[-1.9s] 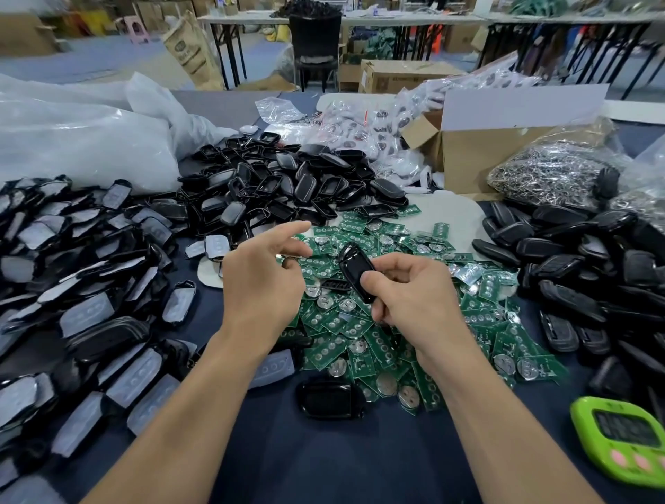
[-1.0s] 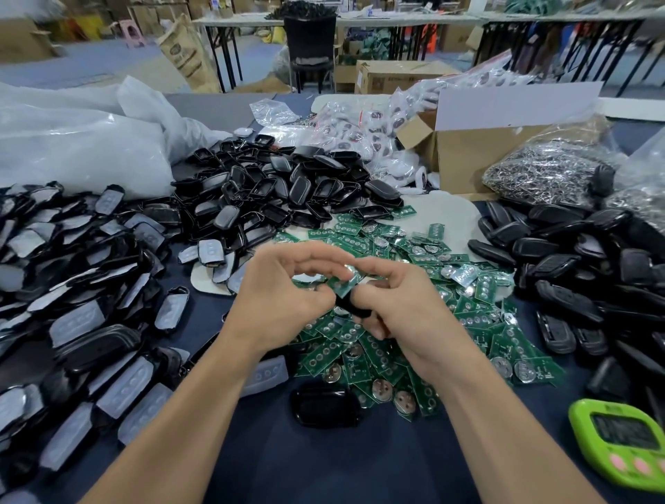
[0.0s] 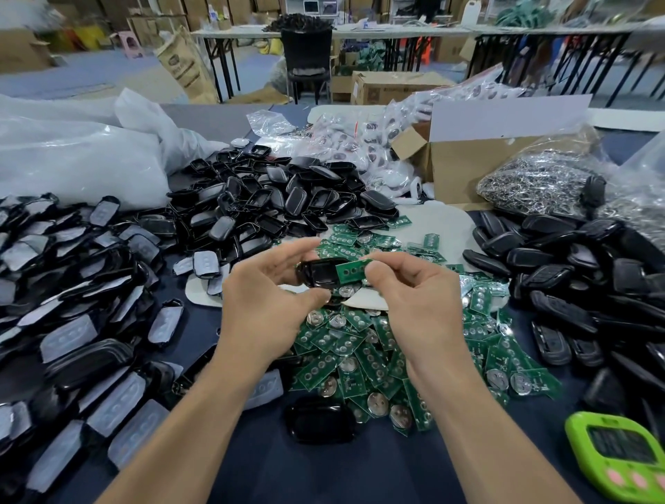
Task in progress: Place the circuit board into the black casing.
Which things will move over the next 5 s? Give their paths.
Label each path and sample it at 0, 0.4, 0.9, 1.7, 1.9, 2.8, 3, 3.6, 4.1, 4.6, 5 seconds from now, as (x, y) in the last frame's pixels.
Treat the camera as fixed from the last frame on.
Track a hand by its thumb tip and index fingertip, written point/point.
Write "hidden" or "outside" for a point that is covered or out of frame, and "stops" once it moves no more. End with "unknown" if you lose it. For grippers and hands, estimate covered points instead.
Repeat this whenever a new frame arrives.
black key fob casing half: (321, 273) (328, 273) (333, 275) (339, 279) (340, 282) (348, 277) (348, 286) (358, 279) (345, 291) (191, 237) (257, 247)
green circuit board: (352, 271) (346, 280) (345, 277) (349, 282) (342, 287) (351, 280) (352, 280) (357, 280) (346, 292) (190, 229) (258, 244)
black cover with grey button pad: (234, 289) (234, 289) (234, 289) (234, 289) (234, 289) (234, 289) (234, 289) (234, 289) (234, 289) (233, 292) (282, 286)
left hand: (333, 296)/(324, 237) (340, 293)/(334, 238) (346, 296)/(346, 251) (349, 291)/(345, 252) (335, 288)/(334, 262) (341, 298)/(349, 273) (346, 306)/(351, 286) (328, 284)/(346, 271) (329, 297)/(343, 296) (189, 239)/(181, 236) (258, 243)/(254, 235)
right hand: (365, 263)/(362, 250) (359, 271)/(358, 282) (359, 269)/(355, 281) (363, 270)/(364, 291) (352, 273)/(357, 293) (344, 276)/(346, 272) (351, 287)/(350, 283) (359, 283)/(356, 277) (340, 302)/(324, 275) (237, 273)/(261, 265) (299, 286)/(305, 276)

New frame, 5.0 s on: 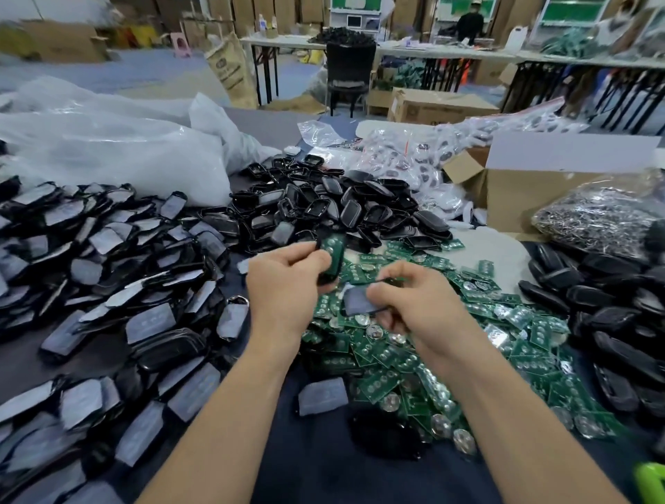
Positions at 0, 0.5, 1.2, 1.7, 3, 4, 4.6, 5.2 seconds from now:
black key fob casing half: (330, 258) (401, 285) (389, 286) (395, 287) (395, 309) (386, 307) (395, 288) (406, 305)
green circuit board: (331, 255) (402, 285) (390, 284) (397, 282) (395, 310) (384, 308) (396, 288) hidden
black cover with grey button pad: (362, 299) (430, 312) (441, 296) (428, 299) (440, 291) (428, 293) (419, 293) (422, 309)
left hand: (329, 254)/(331, 247) (404, 305)/(406, 296) (385, 290)/(404, 288) (394, 296)/(410, 294) (404, 324)/(430, 268) (391, 267)/(417, 283) (394, 299)/(412, 277) (406, 326)/(409, 287)
right hand: (365, 300)/(374, 291) (411, 312)/(425, 295) (439, 303)/(434, 277) (401, 311)/(421, 293) (446, 280)/(419, 282) (398, 306)/(408, 283) (396, 314)/(406, 281) (398, 333)/(400, 293)

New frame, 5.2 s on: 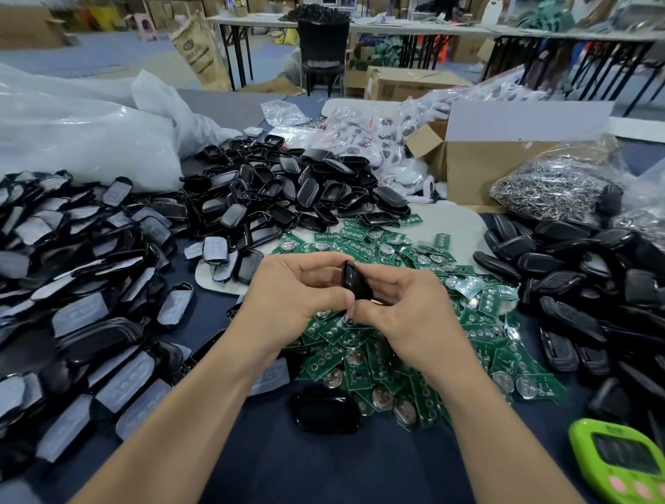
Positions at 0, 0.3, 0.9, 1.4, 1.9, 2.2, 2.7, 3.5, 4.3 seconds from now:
black key fob casing half: (350, 281) (351, 280) (340, 289) (364, 293) (382, 309) (393, 320) (385, 315) (377, 308) (387, 308)
black cover with grey button pad: (359, 282) (358, 281) (347, 291) (371, 295) (378, 304) (383, 309) (391, 318) (385, 309) (395, 308)
left hand: (352, 301)/(353, 261) (355, 304)/(354, 260) (335, 269)/(344, 259) (353, 273)/(366, 270) (394, 315)/(413, 307) (388, 306)/(399, 299) (379, 293)/(396, 293) (369, 283)/(396, 294) (367, 282)/(387, 285)
right hand: (344, 309)/(341, 268) (335, 306)/(332, 274) (346, 296)/(319, 262) (370, 284)/(364, 275) (405, 327)/(404, 306) (393, 316)/(385, 304) (392, 318)/(387, 301) (384, 322)/(378, 304) (394, 335)/(390, 316)

